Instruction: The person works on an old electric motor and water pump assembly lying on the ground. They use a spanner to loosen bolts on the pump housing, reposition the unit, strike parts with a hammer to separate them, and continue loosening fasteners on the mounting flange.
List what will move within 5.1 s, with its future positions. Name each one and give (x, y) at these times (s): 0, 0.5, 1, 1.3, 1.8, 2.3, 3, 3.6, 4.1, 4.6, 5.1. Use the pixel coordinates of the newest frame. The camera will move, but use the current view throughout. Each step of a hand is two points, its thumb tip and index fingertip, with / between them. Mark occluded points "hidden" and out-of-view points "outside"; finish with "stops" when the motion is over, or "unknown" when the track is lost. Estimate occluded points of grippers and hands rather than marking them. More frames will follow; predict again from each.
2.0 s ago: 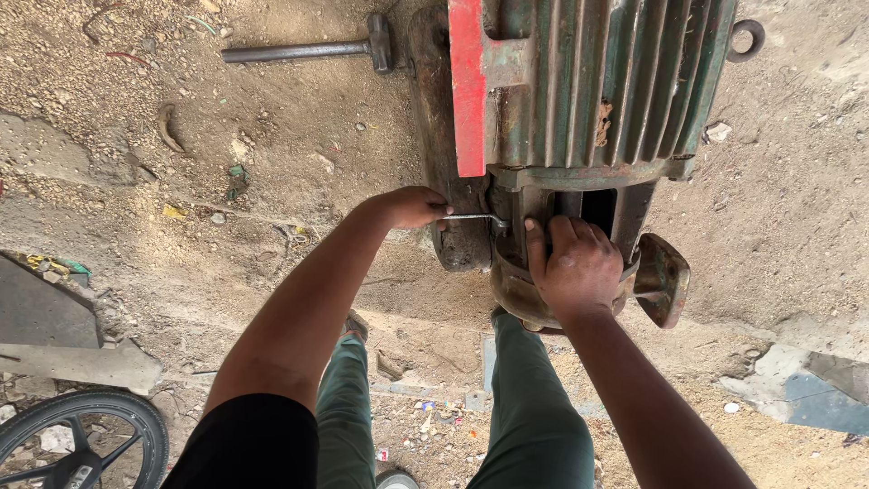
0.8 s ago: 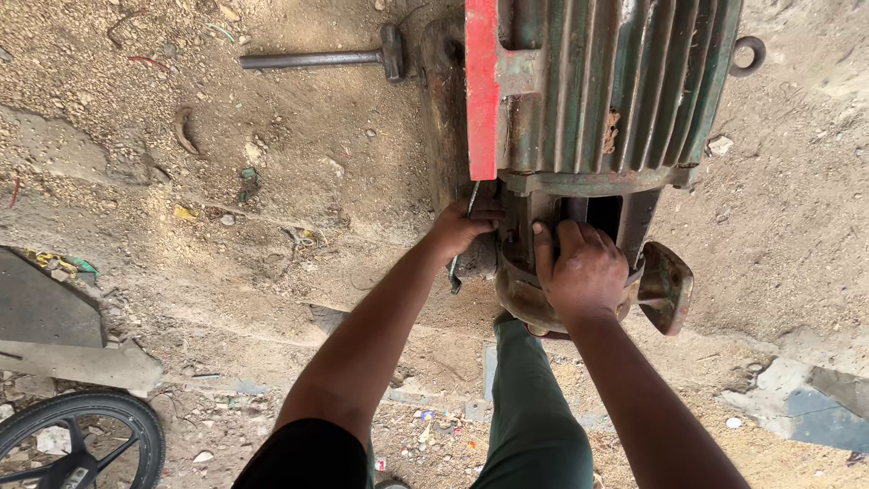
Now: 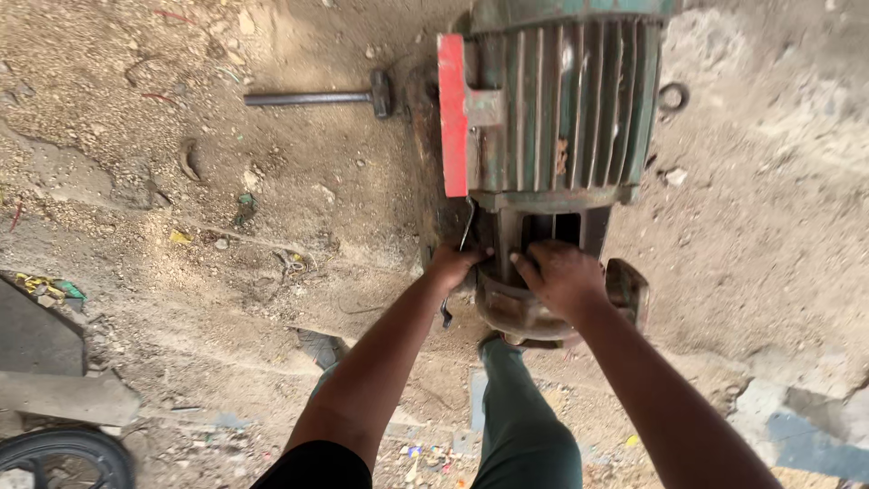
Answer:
electric motor and pump assembly: (554, 163) (554, 163) (554, 163) (554, 163) (554, 163) (554, 163) (541, 170) (522, 157) (578, 167) (590, 170) (587, 168)
dark offset ring spanner: (458, 261) (474, 262) (470, 258) (468, 246) (409, 290) (420, 328) (470, 84) (395, 231) (654, 85) (644, 86) (636, 86)
left hand: (490, 248)/(483, 245) (504, 249)/(500, 240) (505, 248)/(498, 239) (496, 224)/(491, 229) (415, 259)/(436, 269) (429, 289)/(440, 295) (500, 91)/(485, 75) (397, 228)/(424, 213) (415, 289)/(405, 278) (432, 276)/(427, 278) (432, 242)/(436, 242)
right hand: (516, 258)/(534, 260) (532, 246)/(546, 255) (534, 251)/(565, 271) (533, 247)/(555, 262) (518, 238)/(540, 244) (468, 335)/(477, 317) (580, 267)/(592, 261) (436, 295)/(444, 224) (628, 100)/(652, 119) (633, 101)/(650, 109) (626, 94)/(639, 106)

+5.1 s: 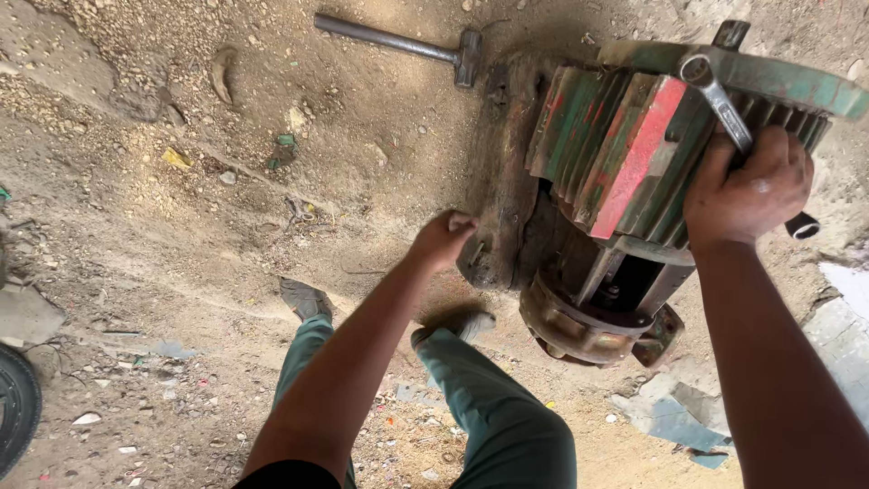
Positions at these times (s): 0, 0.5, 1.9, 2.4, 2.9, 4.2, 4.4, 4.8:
electric motor and pump assembly: (659, 201) (636, 179) (631, 202) (632, 206) (673, 219) (660, 254) (678, 272) (692, 295)
dark offset ring spanner: (748, 147) (752, 128) (608, 300) (583, 315) (555, 325) (549, 339) (547, 351) (531, 373)
left hand: (475, 225)/(471, 222) (461, 166)/(455, 152) (632, 156)/(607, 34) (596, 166)/(557, 64) (704, 102)/(688, 69) (703, 134)/(688, 112) (731, 187)/(729, 152) (729, 230)/(729, 200)
right hand: (735, 151)/(742, 167) (730, 124)/(751, 109) (620, 281)/(600, 277) (594, 285)/(565, 291) (564, 302)/(540, 304) (553, 318)/(535, 329) (552, 328)/(537, 340) (544, 351)/(521, 359)

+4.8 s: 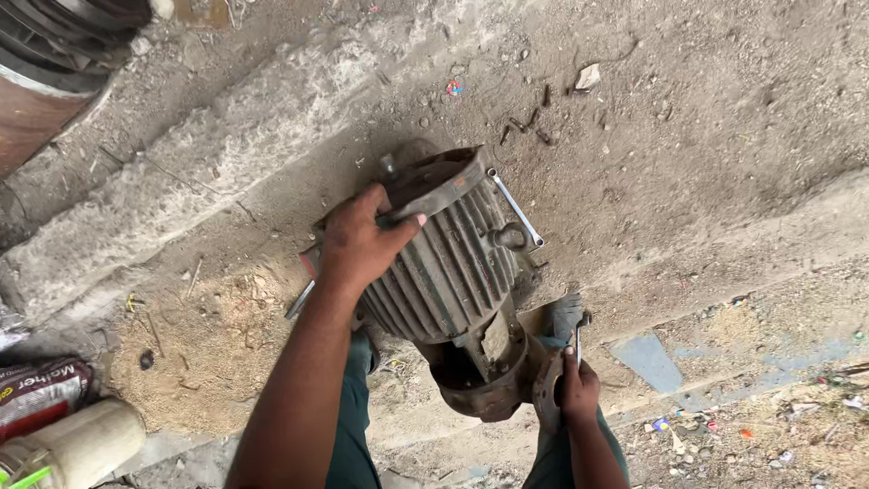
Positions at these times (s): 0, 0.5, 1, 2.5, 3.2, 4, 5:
electric motor and pump assembly: (445, 288) (420, 298) (411, 292) (412, 307) (421, 305) (411, 308) (433, 266)
dark offset ring spanner: (578, 369) (557, 387) (576, 380) (562, 387) (558, 380) (562, 381) (558, 363)
left hand: (420, 220)/(391, 213) (319, 214)/(317, 242) (288, 233)/(291, 263) (341, 263)/(322, 268) (350, 254)/(336, 264) (335, 242)/(336, 240) (381, 157)/(365, 154)
right hand: (571, 342)/(559, 364) (548, 361)/(542, 387) (564, 359)/(571, 398) (549, 380)/(556, 397) (544, 377)/(550, 386) (543, 370)/(546, 371) (543, 348)/(545, 349)

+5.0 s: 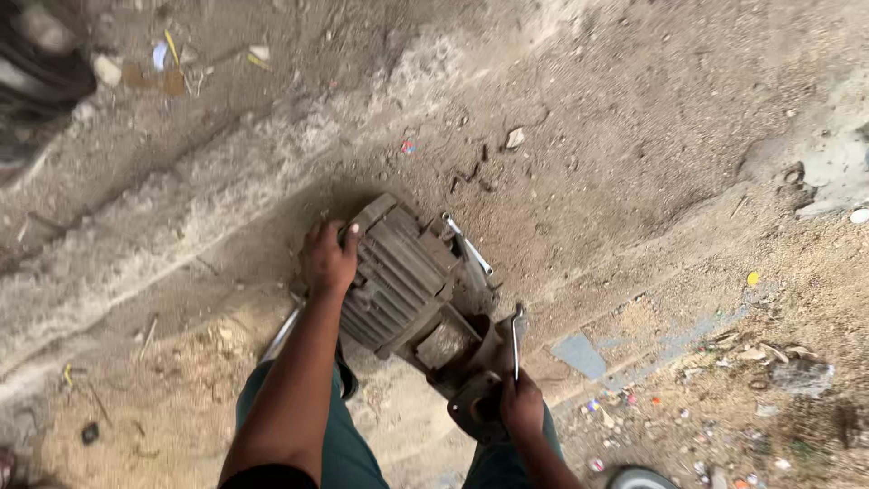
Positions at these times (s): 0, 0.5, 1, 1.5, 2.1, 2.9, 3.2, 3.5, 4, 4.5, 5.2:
dark offset ring spanner: (517, 371) (520, 371) (518, 380) (517, 340) (565, 246) (504, 194) stops
metal-handled hammer: (285, 330) (285, 330) (285, 330) (285, 330) (285, 330) (285, 330) (285, 330) (281, 323) (282, 322) (345, 366) (520, 426)
left hand: (361, 221)/(344, 217) (387, 303)/(340, 278) (520, 413)/(448, 392) (499, 404)/(453, 371) outside (372, 361)/(367, 359) (313, 306)/(298, 317) (316, 282)/(290, 284) (312, 298)/(281, 296) (366, 365)/(363, 363) (465, 469)/(473, 436)
right hand: (505, 362)/(506, 361) (505, 367)/(503, 377) (511, 387)/(512, 379) (500, 364)/(502, 353) (559, 288)/(557, 263) (364, 321)/(333, 291) (362, 302)/(373, 294) (350, 293)/(360, 286) (353, 290)/(361, 283) (353, 285)/(359, 270) (529, 439)/(531, 415)

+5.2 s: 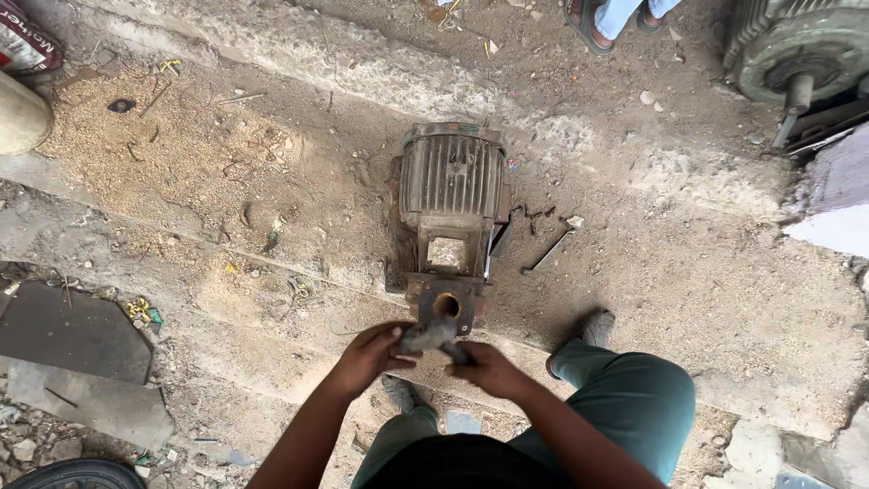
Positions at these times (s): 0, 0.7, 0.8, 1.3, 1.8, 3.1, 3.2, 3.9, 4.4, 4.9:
metal-handled hammer: (451, 349) (508, 313) (512, 314) (499, 281) (488, 262) (509, 221) (510, 225) (495, 270) (527, 226) (505, 295)
left hand: (394, 331)/(412, 327) (481, 189)/(426, 152) (477, 196)/(426, 156) (474, 188)/(426, 153) (478, 186)/(428, 153) (481, 180)/(436, 147) (482, 180)/(447, 156) (480, 180)/(436, 149) (480, 183)/(445, 154) (480, 176)/(433, 143)
right hand: (443, 371)/(452, 366) (509, 322)/(518, 331) (513, 320)/(522, 331) (506, 276)/(517, 293) (489, 258)/(491, 273) (504, 230)/(507, 239) (513, 229)/(514, 236) (493, 266)/(496, 273) (525, 243)/(531, 253) (519, 283)/(521, 274)

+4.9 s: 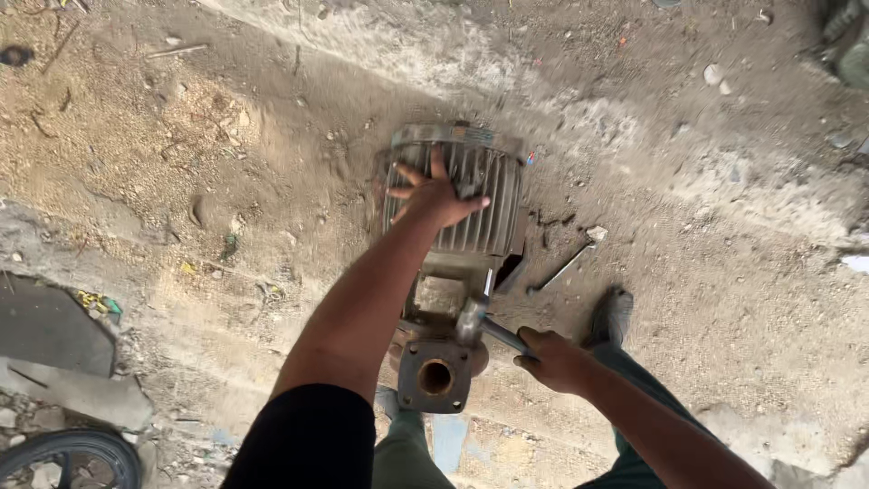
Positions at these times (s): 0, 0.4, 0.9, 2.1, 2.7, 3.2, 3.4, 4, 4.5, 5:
dark offset ring spanner: (562, 268) (562, 268) (562, 268) (562, 268) (562, 268) (562, 268) (562, 268) (562, 268) (590, 241) (579, 249)
metal-handled hammer: (508, 338) (535, 313) (582, 269) (520, 333) (547, 341) (572, 351) (588, 318) (587, 298) stops
left hand: (490, 197)/(430, 142) (489, 200)/(432, 145) (491, 199)/(430, 148) (492, 200)/(434, 145) (485, 204)/(427, 148) (477, 204)/(417, 147) (475, 207)/(417, 148) (481, 208)/(424, 145) (456, 223)/(427, 207) (462, 218)/(415, 154)
right hand: (527, 328)/(530, 315) (543, 311)/(551, 287) (568, 273)/(569, 285) (532, 358)/(539, 369) (547, 363)/(556, 374) (557, 350)/(558, 360) (547, 363)/(545, 377) (542, 354)/(551, 349) (532, 280)/(539, 273) (547, 274)/(542, 268)

